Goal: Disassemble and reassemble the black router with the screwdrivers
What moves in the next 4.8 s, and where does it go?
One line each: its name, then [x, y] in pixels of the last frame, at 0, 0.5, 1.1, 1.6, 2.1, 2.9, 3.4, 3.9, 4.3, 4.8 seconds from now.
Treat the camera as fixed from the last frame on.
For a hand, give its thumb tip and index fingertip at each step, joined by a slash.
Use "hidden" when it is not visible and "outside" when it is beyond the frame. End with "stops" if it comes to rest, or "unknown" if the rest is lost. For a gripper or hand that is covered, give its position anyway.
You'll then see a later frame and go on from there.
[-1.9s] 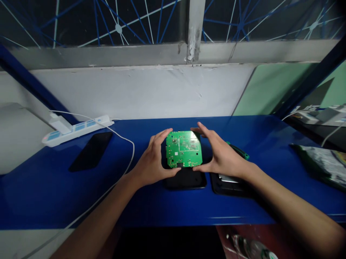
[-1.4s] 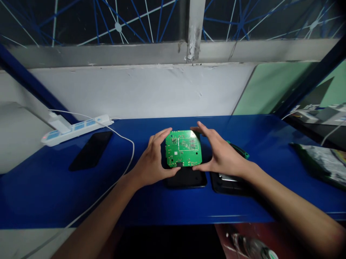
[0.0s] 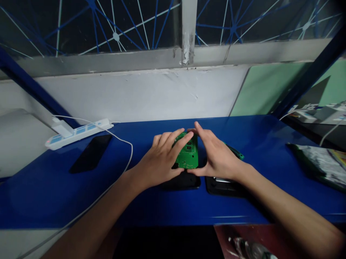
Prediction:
green circuit board: [186, 151] [181, 147] [181, 146] [181, 151] [181, 157] [179, 170] stops
left hand: [182, 166]/[194, 135] [188, 170]/[172, 122] [175, 162]/[163, 126] [175, 168]/[169, 132] [173, 176]/[170, 134] [172, 197]/[168, 149] [172, 196]/[167, 147] [171, 195]/[172, 152] [171, 195]/[172, 154] [171, 196]/[173, 162]
right hand: [190, 172]/[197, 122] [187, 177]/[197, 123] [192, 164]/[196, 121] [194, 168]/[194, 123] [203, 165]/[193, 126] [202, 175]/[187, 134] [200, 177]/[186, 137] [199, 178]/[186, 140] [197, 180]/[184, 144] [194, 176]/[183, 146]

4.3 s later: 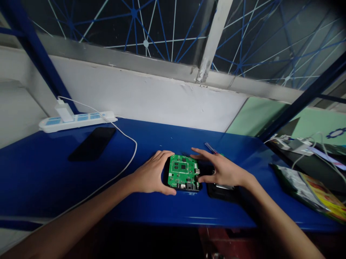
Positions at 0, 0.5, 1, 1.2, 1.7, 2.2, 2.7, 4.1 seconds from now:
black router cover with white label: [223, 190] [223, 190] [223, 190] [223, 190] [223, 190] [223, 190] [226, 183] [188, 155]
black router shell: [183, 181] [183, 180] [183, 179] [183, 180] [184, 179] [183, 188] stops
left hand: [174, 195]/[178, 156] [173, 195]/[177, 164] [173, 194]/[177, 165] [173, 194]/[177, 164] [174, 197]/[177, 164] [215, 211]/[209, 159] [219, 205]/[217, 160] [176, 173]/[181, 135]
right hand: [200, 182]/[192, 149] [198, 178]/[190, 150] [211, 143]/[211, 137] [212, 144]/[212, 139] [210, 147]/[209, 141] [212, 143]/[212, 138] [213, 142]/[212, 137] [196, 174]/[208, 134]

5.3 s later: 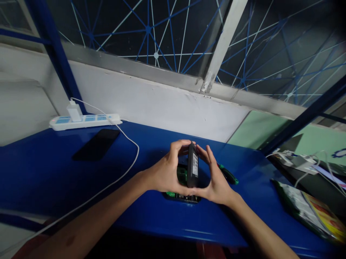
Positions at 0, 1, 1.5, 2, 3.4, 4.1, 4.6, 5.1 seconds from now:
black router cover with white label: [193, 165] [190, 166] [190, 166] [187, 178] [184, 181] stops
left hand: [195, 196]/[191, 145] [181, 182]/[190, 147] [181, 186]/[188, 149] [179, 200]/[187, 159] [178, 211]/[186, 167] [180, 204]/[183, 170] [179, 204]/[180, 169] [179, 205]/[181, 166]
right hand: [189, 196]/[208, 146] [195, 185]/[211, 145] [195, 188]/[211, 145] [195, 202]/[194, 155] [195, 215]/[190, 160] [194, 203]/[191, 161] [194, 204]/[190, 163] [195, 186]/[193, 160]

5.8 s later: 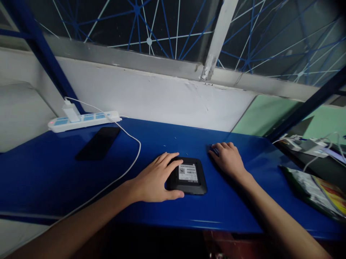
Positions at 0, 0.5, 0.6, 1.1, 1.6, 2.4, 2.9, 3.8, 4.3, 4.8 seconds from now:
screwdriver with clear and red handle: [214, 148] [216, 143] [217, 139] [187, 129] [185, 131] [214, 146] [213, 147] [211, 148] stops
left hand: [183, 198]/[182, 162] [184, 201]/[183, 161] [185, 201]/[184, 161] [185, 203]/[185, 163] [185, 202]/[184, 163] [182, 197]/[184, 163] [181, 196]/[184, 163] [182, 196]/[185, 163] [182, 197]/[184, 163] [192, 169]/[195, 161]
right hand: [211, 151]/[214, 148] [213, 145]/[213, 137] [217, 139]/[218, 128] [193, 128]/[195, 123] [193, 129]/[196, 125] [222, 138]/[223, 133] [220, 139]/[221, 134] [217, 140]/[218, 135] stops

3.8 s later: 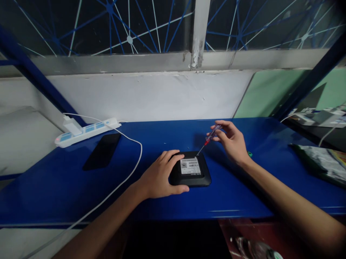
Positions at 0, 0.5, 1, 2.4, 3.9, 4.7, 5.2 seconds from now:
left hand: [187, 190]/[186, 158] [187, 191]/[185, 158] [194, 163]/[195, 154] [192, 154]/[193, 149] [184, 192]/[182, 154] [184, 190]/[180, 154] [195, 155]/[193, 155]

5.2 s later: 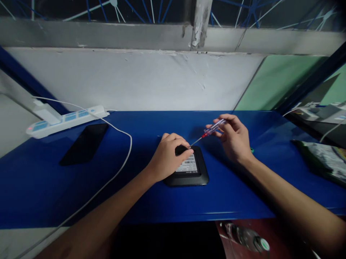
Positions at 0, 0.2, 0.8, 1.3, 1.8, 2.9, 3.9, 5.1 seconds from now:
black router cover with white label: [187, 165] [187, 165] [187, 165] [186, 165] [186, 164] [186, 164] [183, 159] [183, 159]
screwdriver with clear and red handle: [207, 134] [206, 133] [205, 134] [211, 133] [210, 134] [201, 132] [212, 135] [208, 142]
left hand: [191, 150]/[189, 150] [188, 147]/[188, 150] [186, 150]/[186, 149] [180, 188]/[180, 145] [180, 197]/[181, 146] [182, 198]/[182, 148] [179, 186]/[177, 142] [179, 184]/[176, 142]
right hand: [219, 122]/[221, 119] [218, 122]/[220, 119] [217, 123]/[220, 119] [221, 120]/[223, 117] [219, 122]/[220, 118] [210, 126]/[213, 119] [220, 120]/[220, 114] [214, 126]/[213, 120]

